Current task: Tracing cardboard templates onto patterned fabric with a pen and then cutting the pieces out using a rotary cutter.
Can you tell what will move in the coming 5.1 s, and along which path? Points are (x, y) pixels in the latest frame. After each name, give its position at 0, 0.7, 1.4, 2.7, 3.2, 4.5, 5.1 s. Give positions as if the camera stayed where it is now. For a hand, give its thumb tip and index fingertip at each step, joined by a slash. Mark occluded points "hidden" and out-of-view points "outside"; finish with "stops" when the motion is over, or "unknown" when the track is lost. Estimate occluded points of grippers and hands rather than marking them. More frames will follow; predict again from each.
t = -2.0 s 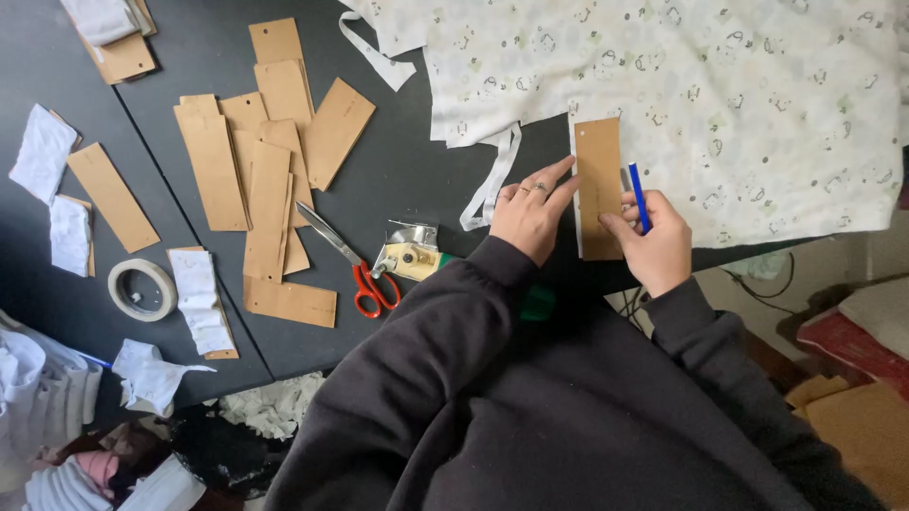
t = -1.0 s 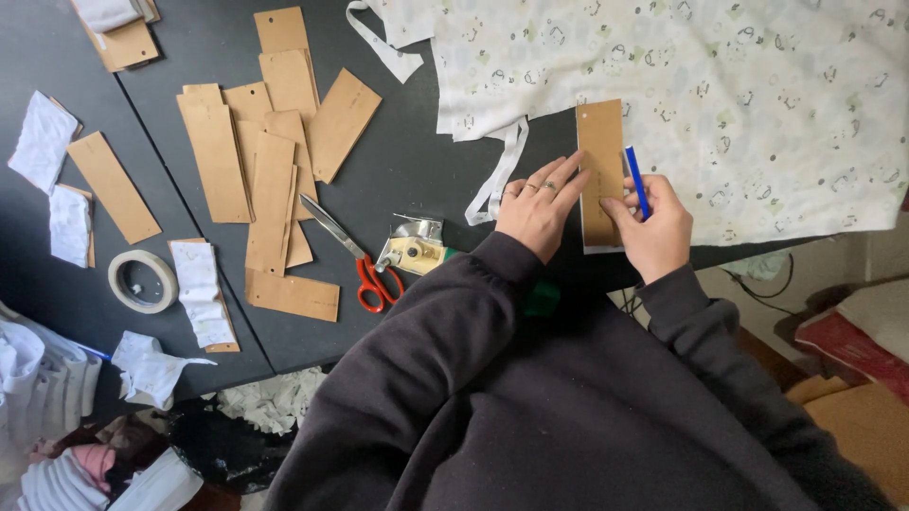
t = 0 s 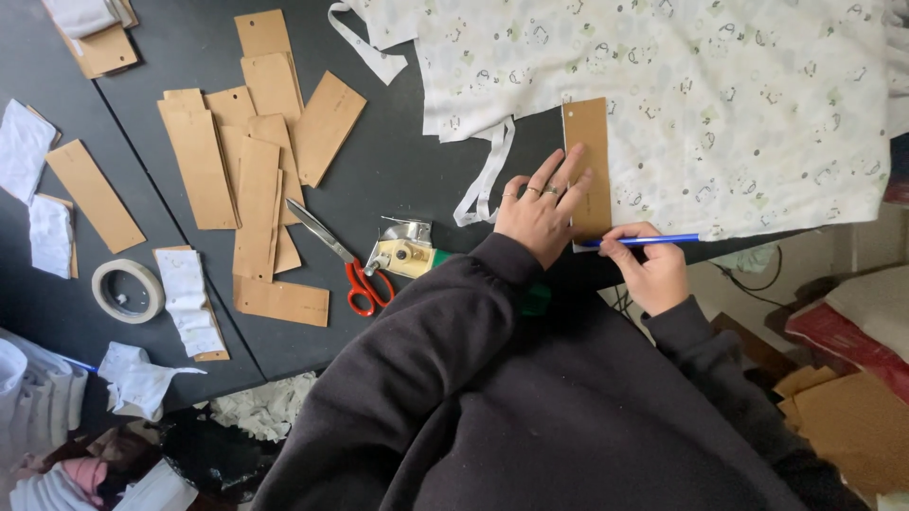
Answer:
blue pen: (643, 240) (671, 231) (649, 185) (638, 154) (636, 162) (680, 243) (705, 219)
left hand: (571, 230)/(587, 173) (575, 233)/(586, 172) (578, 231)/(588, 169) (594, 224)/(600, 136) (591, 225)/(601, 132) (591, 225)/(604, 130) (597, 234)/(606, 137)
right hand: (606, 241)/(609, 238) (636, 229)/(641, 229) (609, 203)/(620, 193) (627, 160)/(635, 133) (625, 165)/(630, 141) (659, 239)/(659, 236) (694, 211)/(684, 216)

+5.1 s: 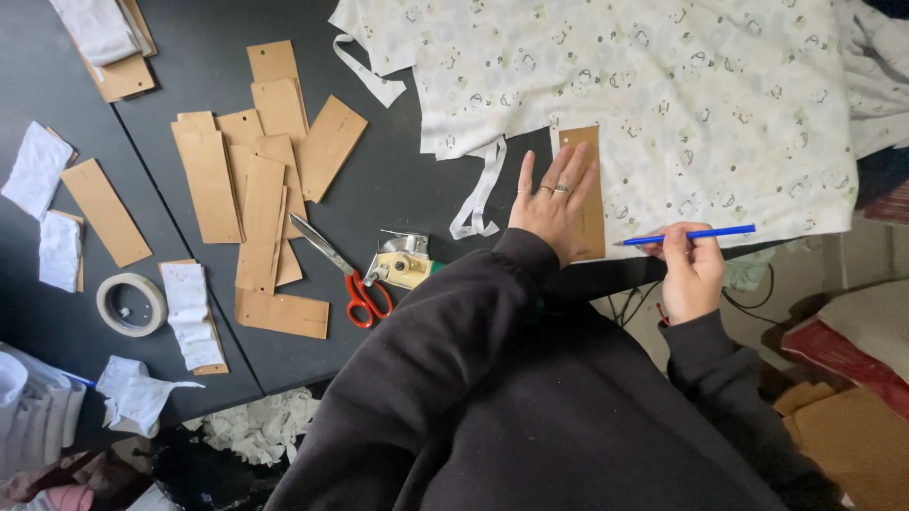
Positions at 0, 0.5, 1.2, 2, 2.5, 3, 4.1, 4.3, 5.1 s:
brown cardboard template: (585, 193) (586, 193) (583, 194) (587, 198) (587, 197) (588, 196) (584, 204) (512, 157) (197, 216)
blue pen: (687, 236) (675, 146) (672, 132) (658, 129) (659, 125) (651, 127) (669, 202) stops
green electric rotary cutter: (430, 268) (430, 268) (430, 268) (430, 268) (430, 268) (430, 268) (430, 268) (461, 302) (508, 321)
left hand: (587, 250)/(592, 160) (591, 252)/(594, 161) (590, 250)/(595, 161) (595, 250)/(596, 163) (594, 248)/(594, 160) (590, 241)/(595, 158) (573, 178)/(562, 149) (472, 150)/(458, 138) (212, 289)/(172, 296)
right hand: (676, 228)/(667, 233) (659, 137)/(656, 139) (669, 127)/(662, 131) (650, 124)/(645, 124) (655, 118)/(645, 117) (645, 122)/(636, 121) (560, 280)/(575, 261) (487, 327)/(481, 274) (529, 341)/(533, 288)

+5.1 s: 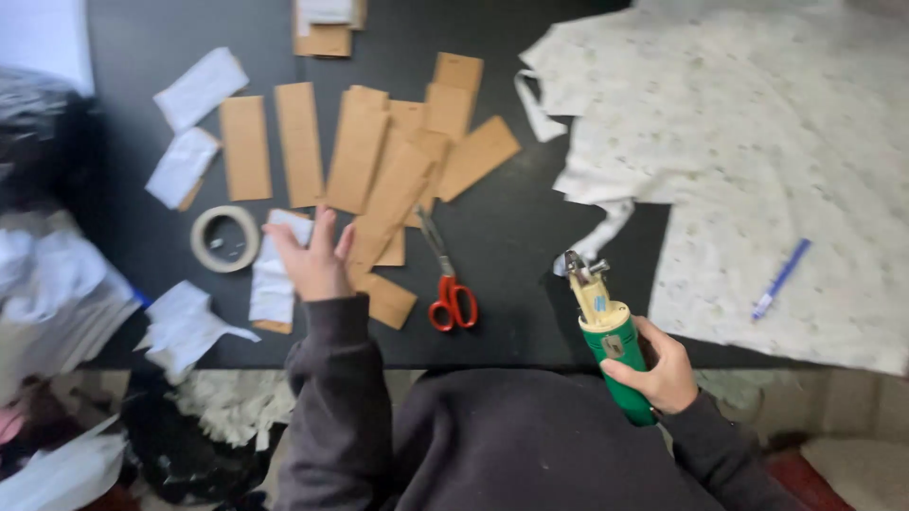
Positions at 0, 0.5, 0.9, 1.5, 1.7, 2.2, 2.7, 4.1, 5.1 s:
green electric rotary cutter: (608, 336) (754, 439) (747, 409) (755, 375) (758, 364) (772, 324) (779, 283) (786, 201) (729, 349)
rectangular patterned fabric piece: hidden hidden hidden hidden hidden (718, 267) (718, 262) (710, 264) (660, 271)
left hand: (330, 218)/(278, 212) (674, 348)/(693, 343) (675, 345)/(702, 337) (678, 342)/(698, 336) (678, 340)/(699, 337) (682, 338)/(699, 336) (690, 331)/(703, 323) (678, 315)/(690, 313) (618, 336)/(638, 316)
right hand: (611, 363)/(622, 317) (720, 451)/(732, 433) (712, 420)/(730, 406) (722, 382)/(734, 380) (726, 369)/(739, 367) (739, 325)/(745, 327) (750, 280)/(756, 279) (800, 233)/(785, 176) (733, 381)/(735, 334)

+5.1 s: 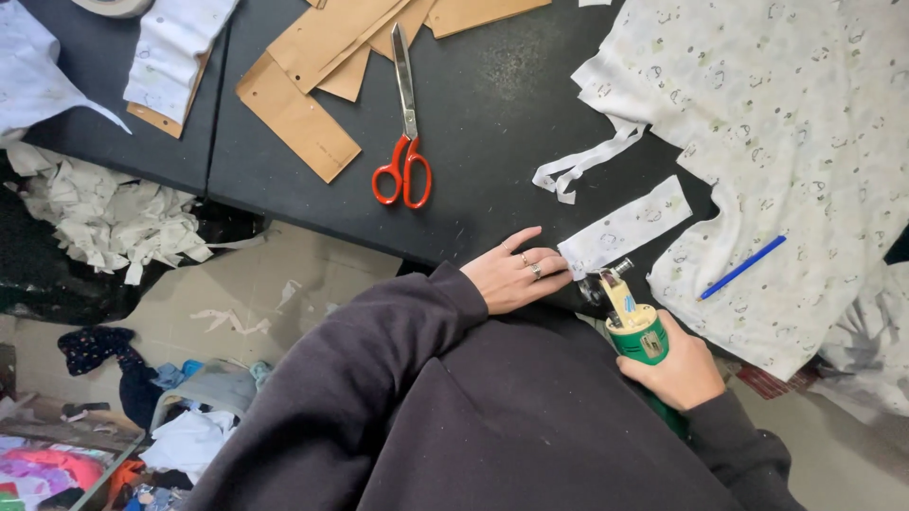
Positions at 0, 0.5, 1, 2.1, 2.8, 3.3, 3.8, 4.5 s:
green electric rotary cutter: (638, 334) (630, 319) (626, 312) (619, 289) (662, 285) (694, 197) (691, 196) (712, 273)
rectangular patterned fabric piece: (625, 229) (620, 228) (617, 223) (621, 215) (604, 215) stops
thin looped white fabric scrap: (587, 159) (587, 159) (587, 159) (587, 159) (586, 151) (592, 156) (549, 189) hidden
left hand: (540, 282)/(569, 270) (540, 284)/(565, 273) (539, 266)/(559, 252) (539, 262)/(561, 246) (557, 214)/(561, 193) (557, 197)/(556, 192) (546, 235)/(542, 222) (247, 222)/(221, 208)
right hand: (620, 362)/(641, 322) (615, 346)/(635, 302) (607, 338)/(631, 294) (600, 313)/(622, 276) (634, 307)/(657, 268) (682, 229)/(697, 189) (657, 228)/(677, 186) (686, 283)/(701, 271)

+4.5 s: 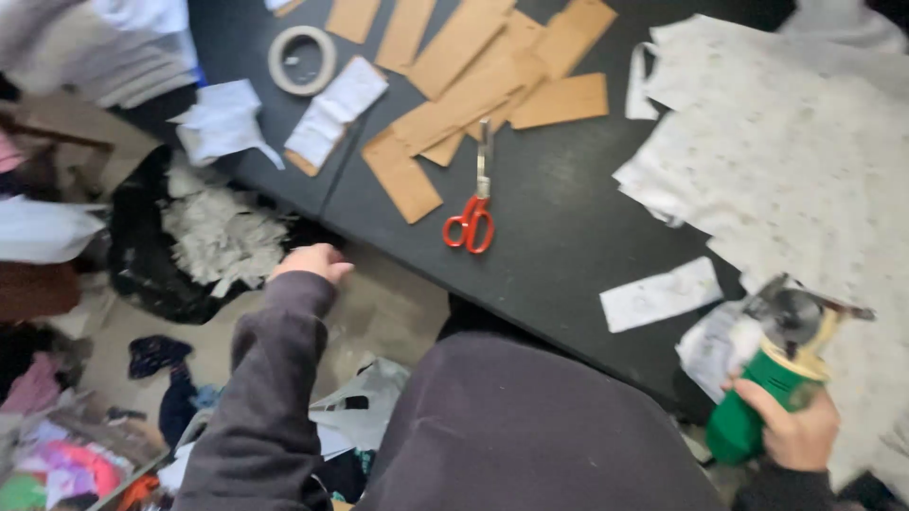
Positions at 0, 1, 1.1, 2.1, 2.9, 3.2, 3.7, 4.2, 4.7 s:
blue pen: (795, 364) (795, 364) (795, 364) (795, 364) (795, 364) (801, 363) (885, 428) (728, 359) (711, 298)
green electric rotary cutter: (774, 375) (699, 312) (692, 312) (644, 293) (581, 242) stops
large patterned white fabric: (788, 185) (788, 185) (788, 185) (788, 185) (788, 185) (788, 185) (907, 261) (811, 248) (811, 248)
rectangular patterned fabric piece: (660, 295) outside outside outside stops
brown cardboard template: (469, 104) (469, 104) (469, 104) (469, 104) (469, 104) (469, 104) (469, 104) (469, 104) (560, 50)
left hand: (358, 276)/(340, 263) outside outside (434, 51)/(421, 32) (597, 140)/(601, 135) (698, 295)/(703, 288) (727, 367)/(731, 365) (715, 333)/(707, 322) (504, 115)/(497, 75)
right hand: (748, 382)/(763, 372) (660, 322)/(696, 301) (652, 316)/(688, 297) (618, 287)/(672, 284) (685, 271)/(706, 269) (803, 352)/(820, 378) (886, 415)/(870, 419) (722, 348)/(712, 353) (706, 298)/(699, 298)

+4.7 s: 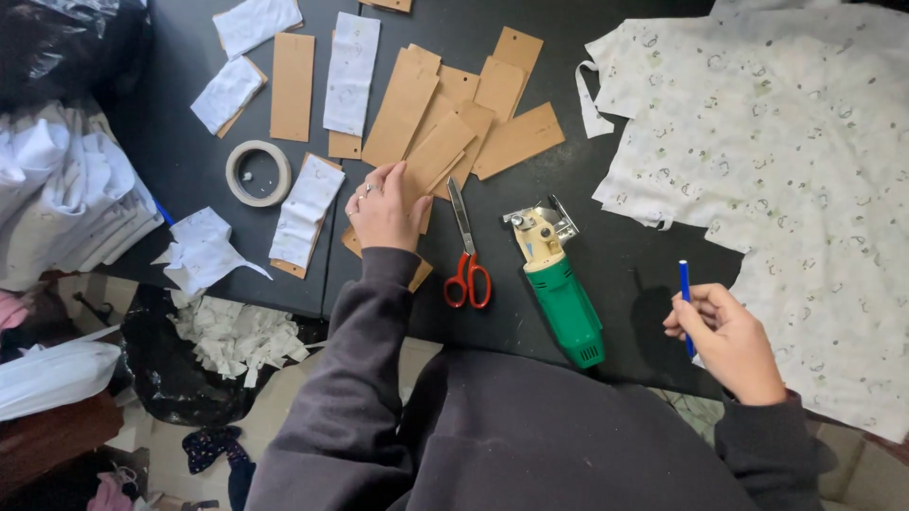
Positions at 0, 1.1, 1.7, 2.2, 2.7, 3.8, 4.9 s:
blue pen: (686, 308) (654, 292) (863, 352) (818, 337) (815, 335) (811, 404) (840, 341)
brown cardboard template: (429, 160) (465, 131) (789, 327) (758, 321) (754, 318) (747, 315) (737, 318)
left hand: (426, 198)/(403, 169) (449, 172)/(448, 152) (756, 340)/(766, 312) (755, 333)/(782, 321) (757, 335)/(794, 321) (745, 360)/(786, 325) (740, 349)/(790, 308)
right hand: (682, 307)/(677, 305) (651, 292)/(643, 285) (816, 349)/(840, 340) (787, 339)/(810, 334) (787, 337)/(808, 332) (787, 392)/(791, 389) (838, 329)/(855, 314)

